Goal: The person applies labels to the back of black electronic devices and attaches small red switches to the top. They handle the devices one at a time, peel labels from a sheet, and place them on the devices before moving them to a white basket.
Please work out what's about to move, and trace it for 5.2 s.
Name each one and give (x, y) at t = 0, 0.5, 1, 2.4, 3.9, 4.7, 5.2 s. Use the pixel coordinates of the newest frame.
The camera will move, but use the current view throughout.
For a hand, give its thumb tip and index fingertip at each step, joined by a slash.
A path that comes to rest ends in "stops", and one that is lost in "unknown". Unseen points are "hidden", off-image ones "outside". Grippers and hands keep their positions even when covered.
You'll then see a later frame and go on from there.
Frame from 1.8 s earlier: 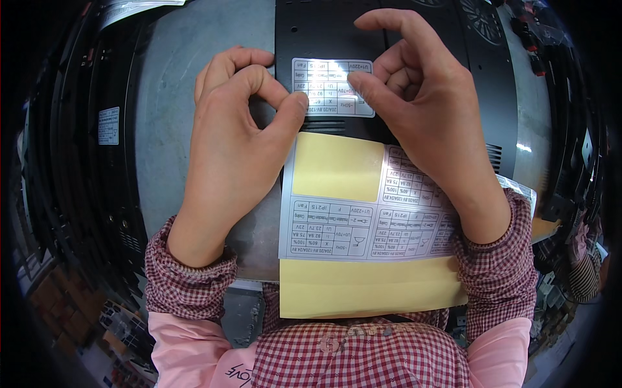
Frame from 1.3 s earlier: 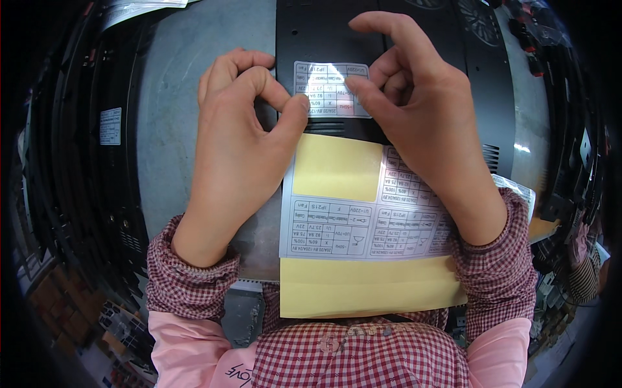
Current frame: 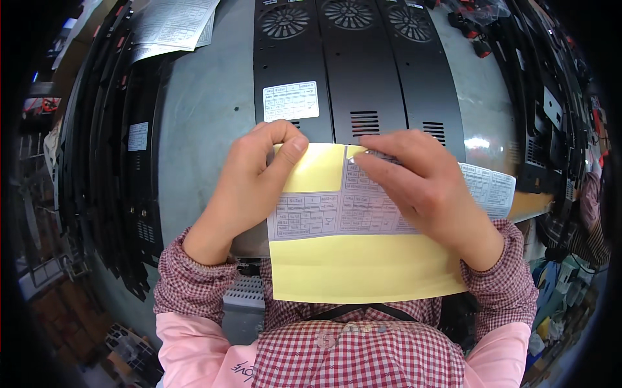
silver specification label: (364, 175) (395, 108) (364, 90) (364, 92) (342, 84) stops
silver specification label: (489, 189) hidden hidden hidden hidden (420, 100) (423, 104)
yellow label sheet: (367, 219) (374, 205) (374, 205) (374, 205) (405, 213) (414, 202) (414, 202)
left hand: (305, 140)/(297, 155) (333, 118)/(324, 112) (338, 98)/(326, 98) (338, 98)/(322, 100) (379, 132)/(372, 129) (403, 100)/(389, 101) (404, 106)/(391, 106)
right hand: (383, 175)/(369, 157) (402, 82)/(396, 72) (377, 84)/(382, 47) (378, 86)/(387, 59) (479, 166)/(480, 161) (441, 94)/(447, 65) (442, 99)/(447, 70)

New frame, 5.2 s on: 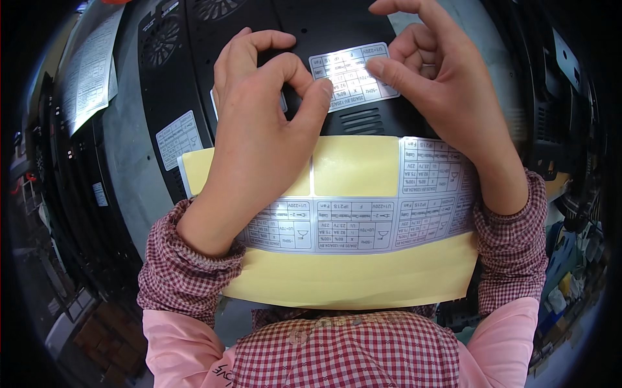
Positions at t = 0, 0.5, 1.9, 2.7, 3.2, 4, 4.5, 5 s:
black vented panel: (172, 104) (172, 104) (172, 104) (172, 104) (172, 104) (172, 104) (172, 104) (219, 127)
silver specification label: (179, 139) (179, 139) (179, 139) (179, 139) (179, 139) (179, 139) (179, 139) (208, 132)
yellow label sheet: (352, 225) (352, 225) (352, 225) (345, 241) (86, 339) (104, 197) (91, 180) (127, 199)
left hand: (320, 91)/(301, 97) (325, 92)/(301, 96) (323, 91)/(299, 96) (382, 144)/(402, 112) (50, 216)/(53, 206) (94, 141)/(78, 114) (171, 75)/(152, 57) (196, 15)/(176, 8)
right hand: (373, 65)/(376, 16) (377, 69)/(378, 23) (378, 72)/(373, 22) (449, 167)/(462, 157) unknown

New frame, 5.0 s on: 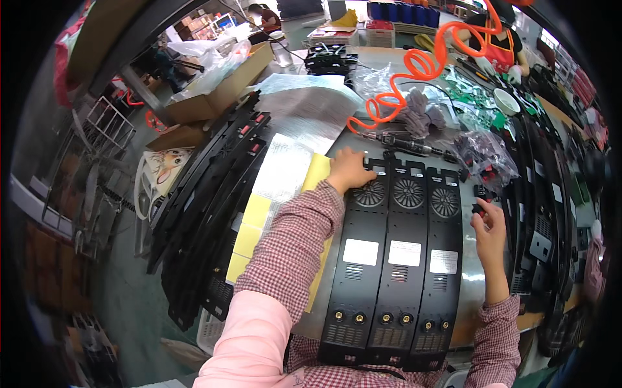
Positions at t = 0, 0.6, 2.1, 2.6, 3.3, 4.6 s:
black vented panel: (361, 252) (357, 265) outside outside outside (331, 272)
silver specification label: (361, 252) (353, 290) outside outside (331, 372) hidden
red rocker switch: (478, 209) (434, 232) (483, 299) (478, 274) (402, 249) (339, 176)
left hand: (371, 175)/(358, 156) (341, 132)/(346, 126) (388, 217)/(402, 150) (429, 242)/(432, 167) (414, 198)/(361, 185) (406, 175)/(390, 154)
right hand: (475, 216)/(477, 200) (428, 238)/(434, 209) (467, 241)/(484, 181) (464, 221)/(477, 129) (427, 199)/(423, 158) (476, 212)/(487, 194)

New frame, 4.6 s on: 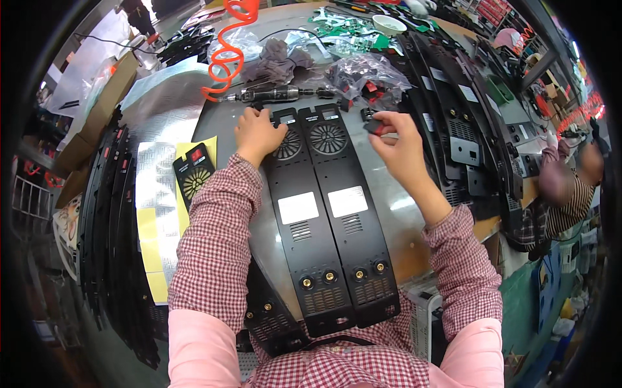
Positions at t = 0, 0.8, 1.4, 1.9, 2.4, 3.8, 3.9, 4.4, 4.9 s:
black vented panel: (298, 208) (286, 244) (304, 323) (296, 349) (278, 276) (273, 233) stops
black vented panel: (348, 203) (348, 203) (348, 203) (348, 203) (348, 203) (342, 201) (352, 212) (440, 313) (444, 332)
silver specification label: (298, 208) (299, 276) (315, 341) (310, 356) (286, 292) (271, 231) stops
silver specification label: (347, 201) (347, 201) (347, 201) (347, 201) (347, 201) (347, 225) (356, 235) (410, 309) (412, 326)
red rocker switch: (374, 126) (321, 87) (271, 33) (235, 20) (218, 56) hidden hidden hidden hidden
red rocker switch: hidden hidden hidden hidden hidden (404, 135) (420, 140) (508, 40) (514, 86)
left hand: (286, 127)/(264, 112) (216, 64)/(229, 58) (182, 47)/(224, 22) (217, 42)/(238, 25) (198, 70)/(207, 59) (293, 88)/(289, 86) (293, 70)/(292, 70) outside (447, 43)/(431, 28)
right hand: (373, 138)/(379, 115) (322, 114)/(325, 31) (322, 65)/outside (254, 14)/outside (217, 60)/(236, 27) (401, 153)/(409, 117) (417, 163)/(431, 117) (507, 76)/(526, 21) (516, 118)/(526, 67)

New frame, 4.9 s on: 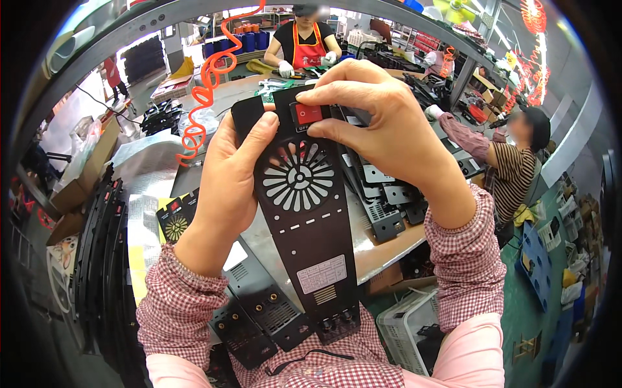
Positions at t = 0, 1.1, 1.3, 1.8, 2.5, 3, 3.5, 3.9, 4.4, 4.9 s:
black vented panel: (229, 312) (229, 312) (229, 312) (229, 312) (203, 273) (196, 277) (176, 269) hidden hidden hidden
black vented panel: (239, 264) (239, 264) (239, 264) (239, 264) (239, 264) (217, 263) hidden hidden hidden hidden
black vented panel: (315, 244) (300, 265) (279, 250) (257, 236) (236, 258) (219, 249) (203, 269) (209, 257) (122, 301) (194, 376)
silver specification label: (322, 275) (319, 294) (296, 279) (257, 235) (229, 255) (213, 244) (204, 275) (221, 282) (149, 337) outside
red rocker switch: (308, 113) (254, 125) (241, 116) (200, 161) (192, 170) (186, 176) (156, 191) (147, 170) (137, 248) (141, 313)
left hand: (270, 113)/(274, 106) (244, 121)/(238, 120) (225, 122)/(219, 121) (199, 300)/(182, 283) (198, 293)/(196, 283) (196, 292)/(189, 276) (196, 298)/(204, 284) (219, 313)/(204, 285) (148, 372)/(125, 338) outside/(168, 387)
right hand: (318, 126)/(311, 101) (260, 117)/(257, 101) (280, 202)/(282, 163) (265, 245)/(268, 230) (240, 259)/(248, 242) (229, 248)/(235, 228) (214, 284)/(221, 252) (222, 308)/(234, 251) (168, 372)/(143, 311) outside/(185, 377)

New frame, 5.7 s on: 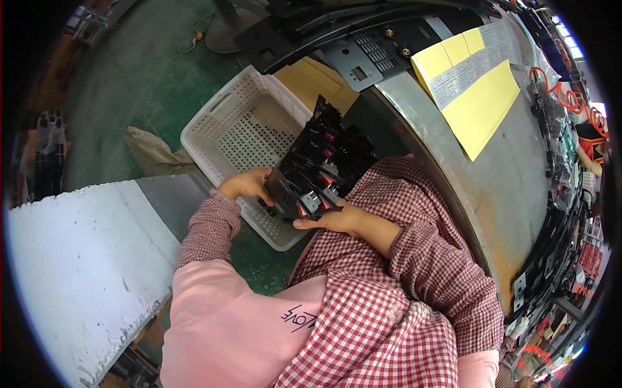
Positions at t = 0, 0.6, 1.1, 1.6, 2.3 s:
black vented panel: (292, 196) (292, 215) (294, 211) (283, 215) hidden
red rocker switch: (300, 209) (295, 230) hidden hidden hidden
left hand: (273, 205)/(278, 194) (274, 225)/(282, 207) (277, 223)/(280, 195) (265, 223)/(277, 198) (247, 159)/(246, 147)
right hand: (295, 226)/(295, 203) (316, 246)/(331, 218) (323, 240)/(343, 223) (387, 224)/(383, 202) (455, 268)/(452, 252)

